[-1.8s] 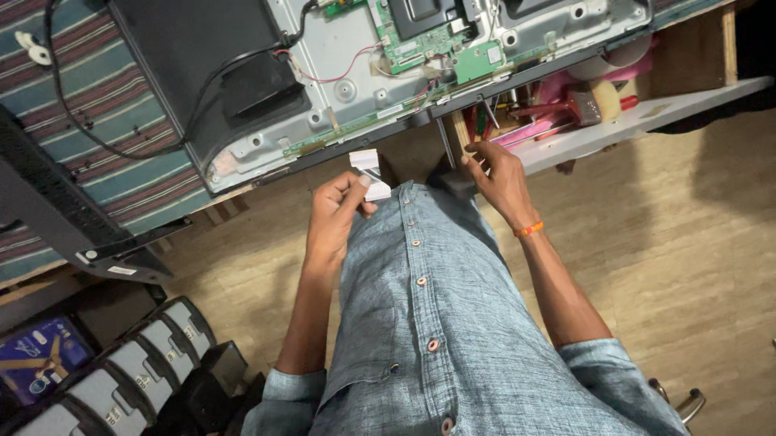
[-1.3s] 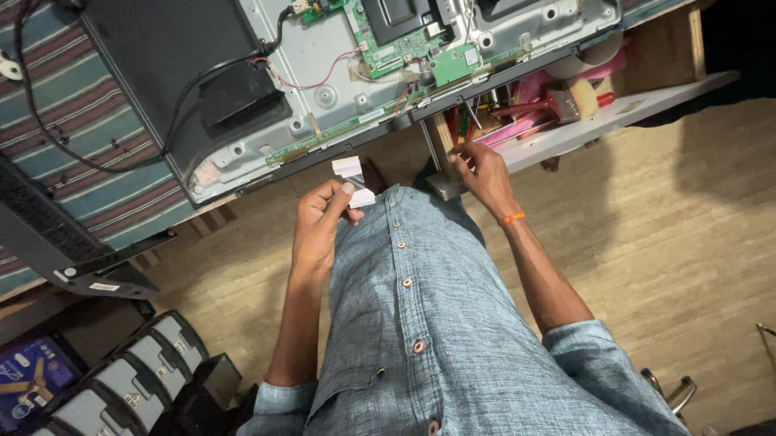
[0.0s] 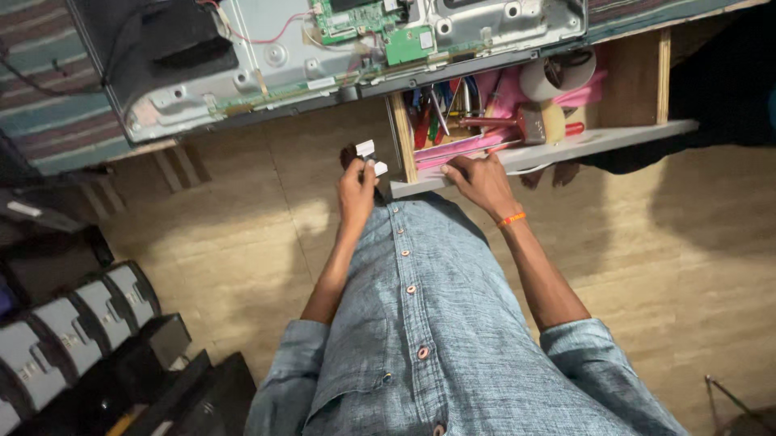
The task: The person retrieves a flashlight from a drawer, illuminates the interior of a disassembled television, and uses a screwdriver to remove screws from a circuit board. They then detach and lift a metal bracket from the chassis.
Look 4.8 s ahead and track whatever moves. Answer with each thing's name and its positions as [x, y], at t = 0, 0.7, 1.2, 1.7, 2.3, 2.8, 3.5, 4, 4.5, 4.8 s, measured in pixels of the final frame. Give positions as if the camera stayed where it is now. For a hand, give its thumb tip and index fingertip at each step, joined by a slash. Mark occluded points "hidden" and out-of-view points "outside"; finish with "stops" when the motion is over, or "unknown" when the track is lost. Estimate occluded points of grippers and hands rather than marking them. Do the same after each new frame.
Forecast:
small white paper blade packet: [371, 157] [384, 188] [385, 199] [388, 196] [390, 196] [364, 188] [345, 141] [387, 114] [422, 99] [433, 98]
wooden drawer with grey front: [533, 121] [552, 135] [552, 135] [552, 135] [552, 135] [552, 135] [545, 102] [576, 74] [577, 58] [577, 58]
white magnifier flashlight: hidden hidden hidden hidden hidden [433, 117] [493, 134] [519, 54] [515, 50] [510, 43]
left hand: [371, 162]/[371, 174] [387, 194]/[392, 204] [387, 205]/[393, 215] [391, 201]/[397, 211] [392, 201]/[398, 209] [367, 194]/[374, 201] [349, 146]/[356, 156] [387, 118]/[379, 121] [421, 105]/[420, 87] [428, 93]/[436, 74]
right hand: [444, 168]/[452, 167] [482, 153]/[479, 148] [435, 156]/[433, 129] [454, 107]/[452, 91] [440, 91]/[442, 95] [437, 135]/[444, 111] [507, 111]/[494, 100] [521, 51]/[515, 46] [515, 47]/[507, 62] [495, 58]/[521, 30]

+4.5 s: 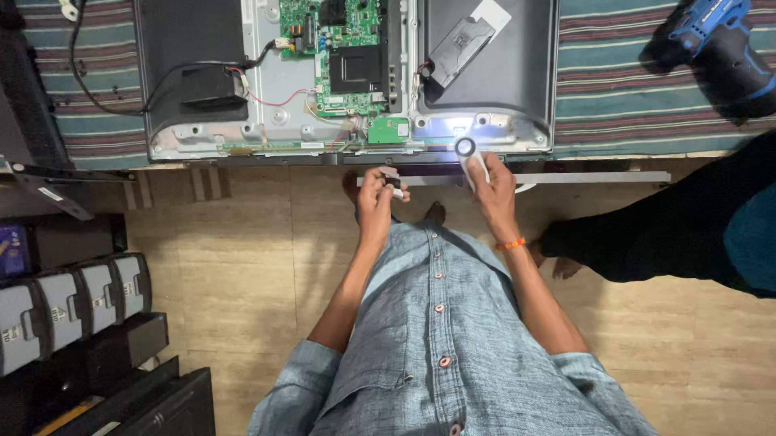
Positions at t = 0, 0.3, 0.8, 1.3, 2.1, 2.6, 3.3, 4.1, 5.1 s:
small white paper blade packet: [392, 182] [399, 184] [411, 166] [414, 166] [414, 165] [412, 164] [410, 164] stops
white magnifier flashlight: [473, 161] [466, 157] [465, 159] [460, 159] [460, 161] [459, 160] [457, 161] stops
left hand: [390, 186]/[392, 172] [396, 180]/[405, 166] [428, 164]/[427, 149] [434, 164]/[433, 146] [434, 165]/[434, 148] stops
right hand: [471, 160]/[467, 168] [452, 166]/[478, 149] [457, 170]/[473, 151] [452, 173]/[469, 152] [451, 174]/[469, 153] [451, 173]/[469, 152] [450, 174]/[466, 152] [447, 174]/[463, 152] [446, 176]/[459, 155]

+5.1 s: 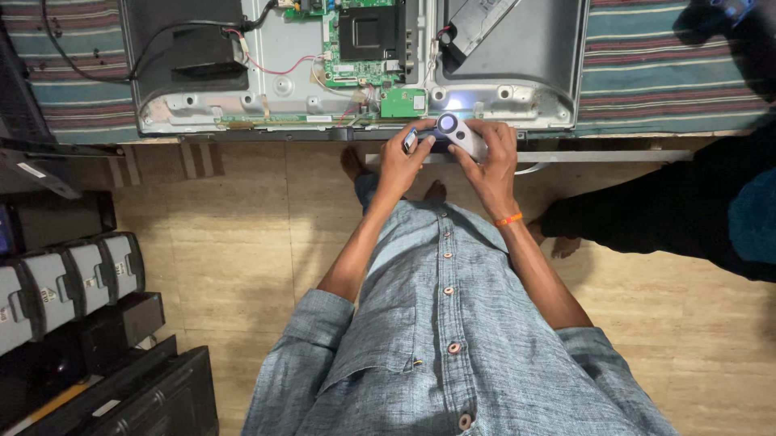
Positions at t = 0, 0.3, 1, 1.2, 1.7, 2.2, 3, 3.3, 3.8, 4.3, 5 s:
small white paper blade packet: [410, 140] [408, 142] [410, 141] [411, 141] [412, 141] [415, 144] [438, 148] [438, 153] [434, 143] [454, 142] [448, 140]
white magnifier flashlight: [460, 134] [458, 135] [461, 134] [461, 133] [462, 135] [466, 133] [473, 131] [473, 130] [498, 120] stops
left hand: [433, 139]/[433, 122] [431, 140]/[432, 122] [433, 140]/[433, 121] [434, 139]/[435, 122] [434, 139]/[436, 121] [436, 138]/[434, 118] [438, 158]/[444, 122] [438, 161]/[442, 121] [442, 140]/[438, 125] [457, 148]/[462, 115] [434, 141]/[464, 115]
right hand: [452, 149]/[467, 125] [452, 149]/[466, 126] [452, 147]/[467, 124] [452, 147]/[469, 123] [455, 148]/[471, 125] [455, 145]/[474, 124] [460, 142]/[482, 121] [460, 141]/[482, 121] [483, 130]/[505, 115] stops

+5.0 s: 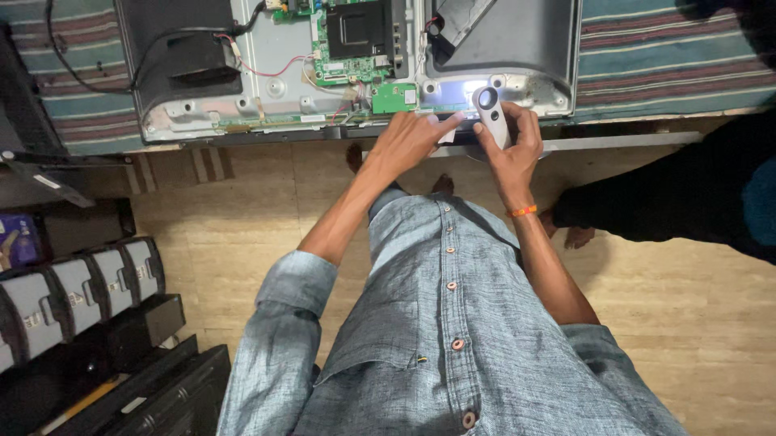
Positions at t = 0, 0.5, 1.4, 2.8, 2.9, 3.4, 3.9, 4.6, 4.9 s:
small white paper blade packet: [446, 137] [438, 151] [363, 172] [227, 166] stops
white magnifier flashlight: [491, 115] [488, 116] [416, 135] [248, 151] [248, 150] stops
left hand: [432, 139]/[460, 110] [450, 140]/[452, 111] [374, 165]/[381, 166] [237, 157]/[236, 139] [234, 156]/[233, 138] [238, 155]/[238, 139] stops
right hand: [477, 125]/[499, 108] [475, 127]/[497, 107] [409, 149]/[422, 126] [248, 163]/[250, 141] [249, 163]/[251, 141] stops

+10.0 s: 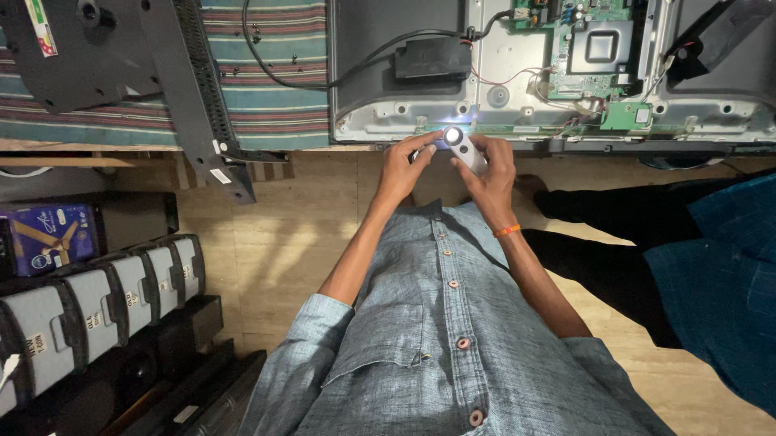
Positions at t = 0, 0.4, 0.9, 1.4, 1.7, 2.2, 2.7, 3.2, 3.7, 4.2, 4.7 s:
small white paper blade packet: [413, 156] [415, 156] [416, 155] [417, 155] [417, 154] [418, 153] [419, 154] [404, 176] [391, 184] [380, 192] [381, 199]
white magnifier flashlight: [463, 148] [463, 148] [466, 149] [467, 149] [467, 149] [467, 148] [467, 150] [477, 181] [457, 183] [445, 187] [430, 171]
left hand: [433, 149]/[439, 131] [433, 150]/[439, 132] [435, 149]/[441, 131] [436, 148]/[442, 130] [436, 148]/[442, 130] [436, 148]/[443, 130] [437, 149]/[444, 132] [421, 170]/[428, 162] [400, 179]/[415, 183] [372, 181]/[384, 166] [352, 166]/[405, 162]
right hand: [455, 161]/[472, 142] [455, 161]/[473, 141] [457, 161]/[474, 144] [457, 161]/[474, 142] [458, 161]/[475, 142] [458, 161]/[476, 142] [460, 160]/[477, 145] [473, 185]/[488, 176] [454, 189]/[465, 176] [441, 189]/[454, 179] [432, 170]/[434, 162]

